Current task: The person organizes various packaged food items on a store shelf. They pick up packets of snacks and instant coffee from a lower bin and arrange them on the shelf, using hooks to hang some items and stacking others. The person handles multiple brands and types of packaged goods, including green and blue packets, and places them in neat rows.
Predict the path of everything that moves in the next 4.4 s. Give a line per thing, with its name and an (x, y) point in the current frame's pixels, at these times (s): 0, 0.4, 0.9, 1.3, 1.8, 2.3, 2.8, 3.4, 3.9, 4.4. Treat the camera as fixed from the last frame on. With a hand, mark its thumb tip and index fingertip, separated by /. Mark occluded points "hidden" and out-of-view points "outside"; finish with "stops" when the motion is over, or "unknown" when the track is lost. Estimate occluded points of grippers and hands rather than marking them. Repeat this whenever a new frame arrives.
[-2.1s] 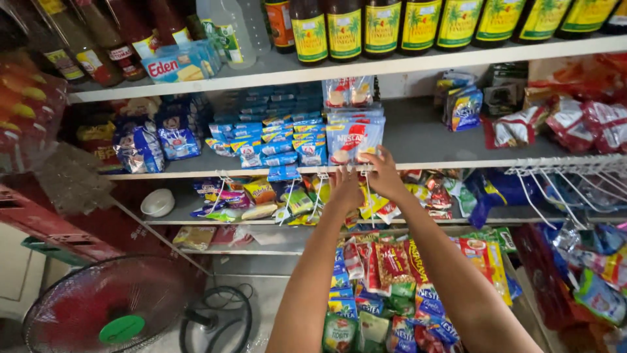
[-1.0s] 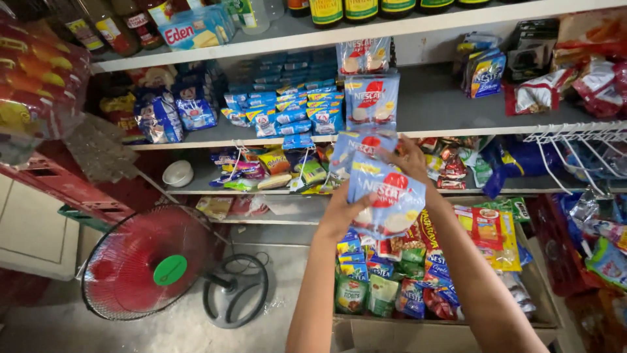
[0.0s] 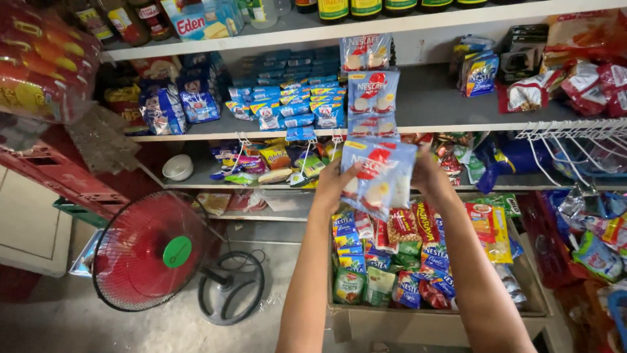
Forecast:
bunch of light blue Nescafe sachets: (376, 176) (382, 180) (376, 172) (378, 185) (373, 170) (375, 199) (379, 211) (374, 260) (355, 276) (355, 282)
left hand: (360, 166)/(358, 159) (364, 173)/(362, 168) (355, 157)/(352, 156) (355, 170)/(355, 169) (347, 155)/(348, 150) (344, 186)/(347, 180) (352, 189)/(355, 185) (358, 248)/(357, 255) (364, 284)/(359, 263) (369, 238)/(358, 222)
right hand: (415, 157)/(402, 160) (406, 136)/(393, 135) (415, 140)/(408, 145) (393, 143)/(385, 143) (422, 144)/(405, 142) (403, 156)/(394, 152) (401, 198)/(393, 186) (390, 262)/(392, 236) (372, 281)/(366, 261) (375, 247)/(371, 231)

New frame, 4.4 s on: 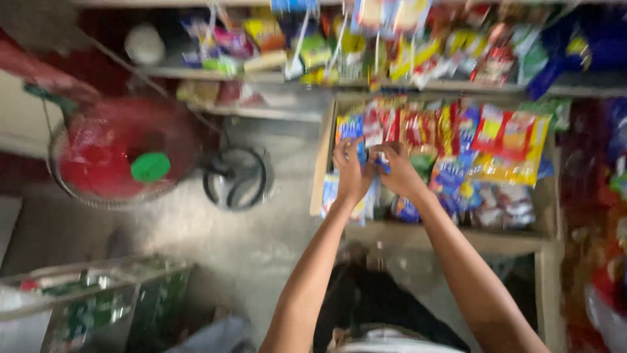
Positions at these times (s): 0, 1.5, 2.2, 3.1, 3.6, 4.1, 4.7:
bunch of light blue Nescafe sachets: (389, 15) (413, 22) (396, 64) (424, 41) (425, 107) (422, 85) (407, 79)
left hand: (371, 158)/(360, 138) (376, 15)/outside (394, 93)/(333, 30) (413, 57)/outside (410, 129)/(385, 66) (399, 98)/(355, 31) (370, 91)/(344, 45)
right hand: (377, 168)/(376, 148) (421, 72)/(430, 32) (484, 59)/(478, 40) (473, 51)/(452, 31) (483, 10)/(457, 11) (460, 44)/(457, 4) (473, 62)/(464, 38)

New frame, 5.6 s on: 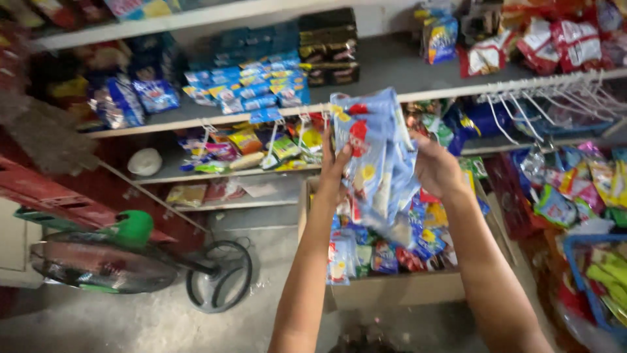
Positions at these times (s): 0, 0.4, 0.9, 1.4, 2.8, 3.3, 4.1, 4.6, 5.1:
bunch of light blue Nescafe sachets: (374, 160) (398, 202) (376, 241) (379, 232) (392, 223) (391, 229) (370, 248) stops
bunch of black Kopiko sachets: (328, 55) hidden hidden hidden hidden hidden (299, 43) (278, 126) (305, 194)
left hand: (348, 148)/(331, 126) (381, 194)/(363, 178) (371, 254)/(358, 228) (383, 257)/(371, 243) (397, 242)/(385, 217) (392, 243)/(380, 220) (334, 108)/(328, 98) (317, 128)/(273, 119) (305, 188)/(301, 181)
right hand: (419, 143)/(399, 135) (438, 187)/(412, 188) (377, 246)/(378, 220) (395, 215)/(395, 209) (410, 237)/(408, 220) (407, 237)/(403, 225) (335, 98)/(326, 76) (336, 123)/(328, 121) (364, 135)/(368, 130)

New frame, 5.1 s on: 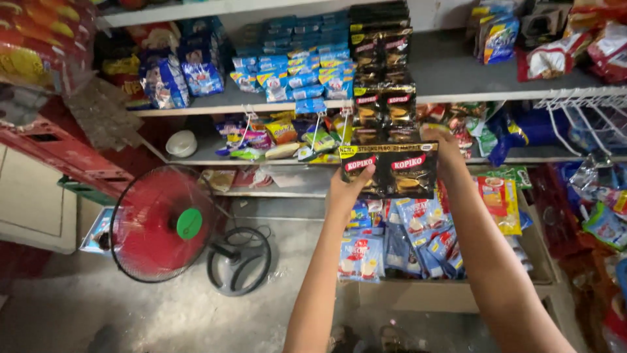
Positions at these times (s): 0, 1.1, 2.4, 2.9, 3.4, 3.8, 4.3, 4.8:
bunch of black Kopiko sachets: (388, 169) (370, 173) (380, 173) (380, 180) (397, 187) (452, 204) (461, 197) (457, 183)
left hand: (372, 168)/(363, 163) (350, 178)/(335, 163) (358, 176)/(351, 161) (356, 193)/(344, 169) (381, 180)/(359, 154) (430, 200)/(415, 188) (446, 242)/(450, 207) (445, 206)/(441, 176)
right hand: (427, 125)/(430, 120) (411, 152)/(408, 137) (415, 186)/(405, 172) (418, 145)/(417, 125) (433, 185)/(425, 174) (466, 217)/(480, 187) (464, 224)/(475, 197) (450, 201)/(465, 176)

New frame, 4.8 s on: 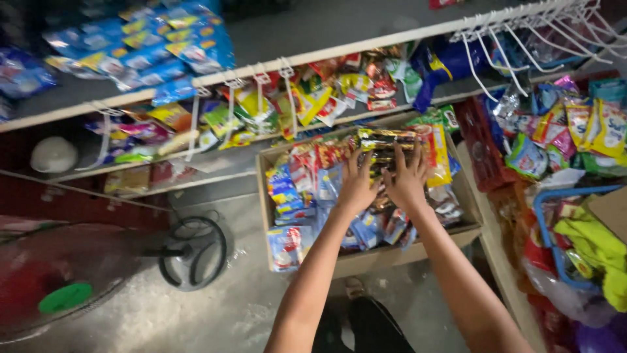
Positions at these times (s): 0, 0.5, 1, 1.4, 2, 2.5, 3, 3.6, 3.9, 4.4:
bunch of black Kopiko sachets: (387, 157) (378, 203) stops
bunch of black Kopiko sachets: outside outside outside outside (244, 78) (252, 147) (285, 188) (261, 179) (257, 192) (260, 183)
left hand: (379, 181)/(370, 149) (278, 86)/(275, 59) (283, 77)/(277, 68) (284, 81)/(280, 59) (251, 95)/(232, 103) (242, 147)/(220, 140) (250, 206)/(235, 170) (232, 179)/(214, 153) (231, 188)/(234, 176) (224, 202)/(198, 171)
right hand: (385, 173)/(397, 142) (296, 87)/(284, 58) (280, 64)/(280, 55) (282, 52)/(272, 23) (278, 98)/(277, 96) (270, 130)/(280, 110) (313, 112)/(316, 111) (312, 185)/(298, 181) (313, 200)/(309, 201) (319, 148)/(309, 133)

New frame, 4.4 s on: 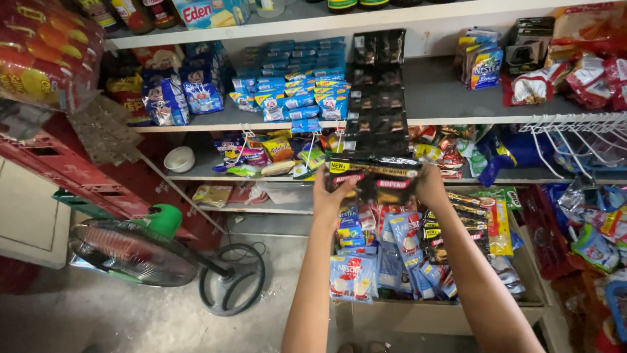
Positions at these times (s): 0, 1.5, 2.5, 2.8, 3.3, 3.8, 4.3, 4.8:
bunch of black Kopiko sachets: (373, 179) (361, 180) (384, 199) (377, 198) (393, 207) (393, 227) (354, 231) (352, 227)
left hand: (354, 180)/(332, 161) (335, 178)/(313, 164) (356, 194)/(340, 169) (351, 189)/(337, 171) (369, 195)/(360, 185) (375, 223)/(366, 221) (358, 257)/(327, 245) (372, 263)/(352, 233)
right hand: (416, 169)/(411, 157) (406, 186)/(398, 174) (427, 185)/(426, 160) (408, 187)/(405, 172) (434, 192)/(435, 164) (433, 212)/(429, 206) (365, 227)/(364, 203) (359, 241)/(354, 222)

